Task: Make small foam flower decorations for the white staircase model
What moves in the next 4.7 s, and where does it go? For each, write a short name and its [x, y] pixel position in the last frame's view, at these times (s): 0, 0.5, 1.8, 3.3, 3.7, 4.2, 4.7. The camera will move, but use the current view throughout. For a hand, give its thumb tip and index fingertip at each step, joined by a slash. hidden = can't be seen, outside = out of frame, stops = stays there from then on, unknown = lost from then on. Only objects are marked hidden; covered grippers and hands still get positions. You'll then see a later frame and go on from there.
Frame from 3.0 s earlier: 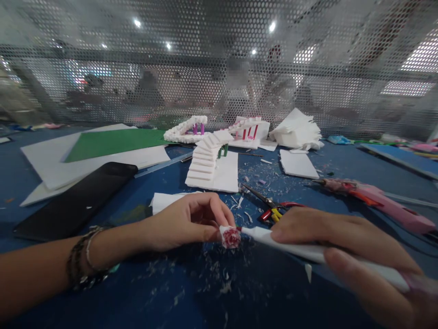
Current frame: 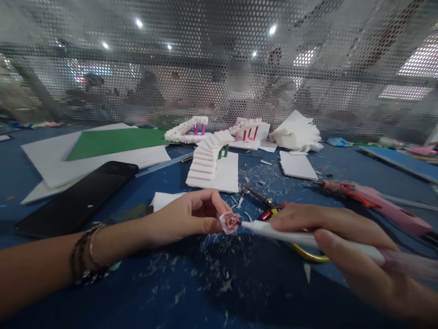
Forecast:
white marker with pink cap: [328, 244] [322, 259] [327, 262] [330, 261] [331, 260] [327, 259] [333, 260]
right hand: [309, 234]/[283, 236] [292, 252]/[264, 244] [296, 251]/[267, 242] [296, 261]/[267, 242] [307, 255]/[274, 246] [303, 254]/[274, 246] [308, 250]/[278, 243]

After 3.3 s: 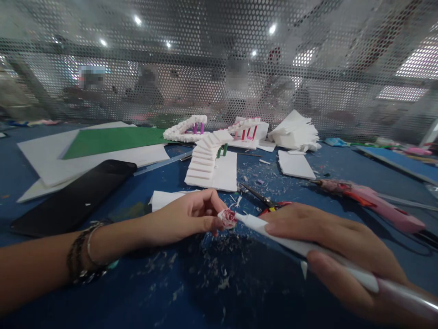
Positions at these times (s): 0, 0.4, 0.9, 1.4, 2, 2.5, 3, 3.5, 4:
small red and white flower: [227, 218] [227, 218] [226, 218] [227, 221] [228, 224] [228, 225] [228, 226] [228, 227] [229, 230]
left hand: [230, 221]/[219, 218] [229, 221]/[218, 217] [228, 222]/[218, 218] [230, 224]/[219, 220] [231, 227]/[221, 222] [233, 230]/[221, 223] [231, 230]/[221, 225] stops
right hand: [293, 258]/[263, 240] [303, 252]/[271, 243] [299, 251]/[271, 243] [304, 247]/[275, 240] [301, 249]/[273, 243] [291, 246]/[266, 240] [297, 251]/[271, 246] [301, 256]/[272, 251] [297, 254]/[269, 250]

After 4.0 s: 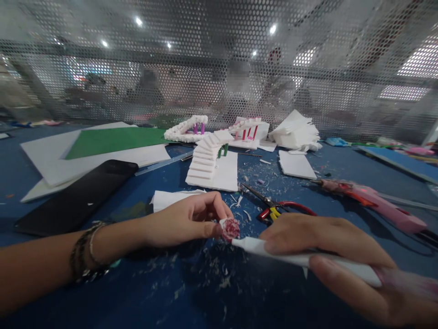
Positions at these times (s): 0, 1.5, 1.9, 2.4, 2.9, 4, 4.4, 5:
small red and white flower: [230, 229] [229, 230] [228, 232] [230, 233] [230, 221] hidden hidden hidden
white marker with pink cap: [327, 263] [322, 262] [322, 259] [320, 263] [317, 246] [311, 224] [309, 219] [306, 222]
left hand: [233, 232]/[222, 224] [236, 234]/[222, 226] [236, 236]/[224, 227] [230, 240]/[223, 229] [228, 228]/[228, 222] [251, 283]/[256, 289] [243, 300]/[244, 307] [237, 300]/[243, 312]
right hand: [298, 252]/[270, 249] [296, 260]/[260, 249] [296, 261]/[257, 248] [288, 259]/[259, 259] [292, 242]/[266, 234] [287, 205]/[264, 203] [288, 201]/[267, 203] [280, 212]/[262, 206]

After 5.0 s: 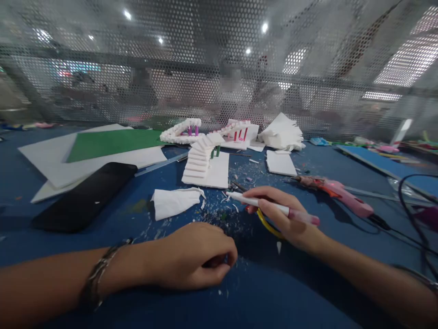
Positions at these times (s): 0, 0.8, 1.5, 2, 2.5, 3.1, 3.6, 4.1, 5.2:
white marker with pink cap: [272, 207] [263, 216] [257, 192] [244, 167] stops
torn white tissue sheet: [175, 202] [178, 202] [187, 195] [191, 208] [199, 220] [196, 229] [196, 244] [210, 246] [209, 223]
left hand: [224, 266]/[228, 273] [185, 193]/[184, 186] [194, 193]/[195, 180] [197, 186]/[204, 189] [208, 195]/[201, 202] [192, 183]/[190, 195] [200, 188]/[194, 198] [194, 186]/[193, 188] [218, 292]/[213, 282]
right hand: [255, 201]/[243, 198] [262, 216]/[239, 211] [263, 197]/[240, 187] [237, 169]/[235, 164] [209, 202]/[207, 189] [220, 219]/[210, 215] [220, 255]/[218, 258] [243, 246]/[246, 262] [226, 294]/[233, 281]

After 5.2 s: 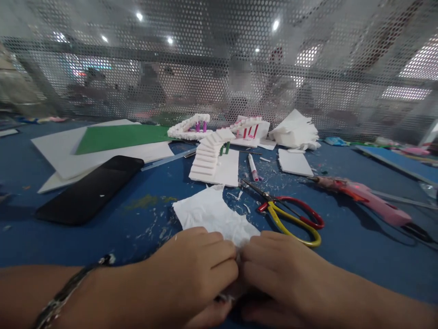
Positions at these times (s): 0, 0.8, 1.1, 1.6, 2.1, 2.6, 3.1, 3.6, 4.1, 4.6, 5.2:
torn white tissue sheet: [218, 224] [216, 226] [214, 221] [214, 221] [213, 221] [210, 216] [210, 218] [210, 213] [209, 211] [208, 210] [212, 212]
left hand: [230, 306]/[224, 293] [232, 295]/[225, 296] [227, 276]/[225, 285] [221, 267]/[220, 277] [219, 266]/[219, 276] [224, 281]/[228, 271] [222, 275]/[226, 265] [221, 255]/[217, 261] [216, 251]/[211, 257] [213, 254]/[206, 263] [220, 263]/[215, 260]
right hand: [240, 310]/[248, 294] [246, 293]/[252, 299] [243, 276]/[243, 282] [239, 265]/[239, 271] [243, 263]/[250, 273] [247, 266]/[245, 273] [244, 267]/[239, 270] [236, 257]/[240, 262] [239, 250]/[243, 257] [240, 251]/[245, 255] [247, 261]/[244, 261]

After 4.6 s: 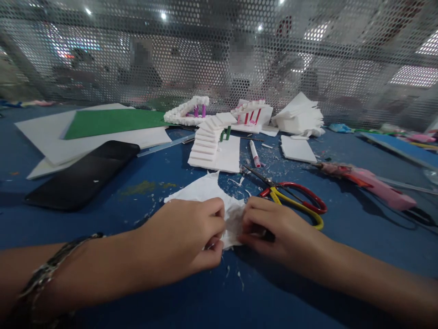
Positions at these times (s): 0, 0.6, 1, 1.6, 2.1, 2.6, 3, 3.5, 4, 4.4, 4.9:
torn white tissue sheet: [209, 196] [213, 197] [212, 208] [213, 209] [211, 205] [211, 206] [211, 205] [242, 237] [232, 227] [232, 263] [255, 246]
left hand: [214, 239]/[208, 247] [222, 247]/[217, 245] [223, 271]/[221, 264] [221, 258]/[219, 263] [226, 255]/[218, 261] [221, 246]/[210, 260] [220, 257]/[220, 254] [213, 229]/[224, 245] [209, 207]/[217, 222] [202, 208]/[206, 221] [206, 224]/[227, 227]
right hand: [242, 236]/[247, 240] [250, 245]/[247, 245] [255, 257]/[244, 261] [248, 245]/[248, 250] [241, 236]/[244, 243] [240, 231]/[251, 237] [248, 247]/[247, 253] [249, 256]/[243, 238] [262, 228]/[253, 207] [251, 197]/[237, 174] [242, 195]/[238, 199]

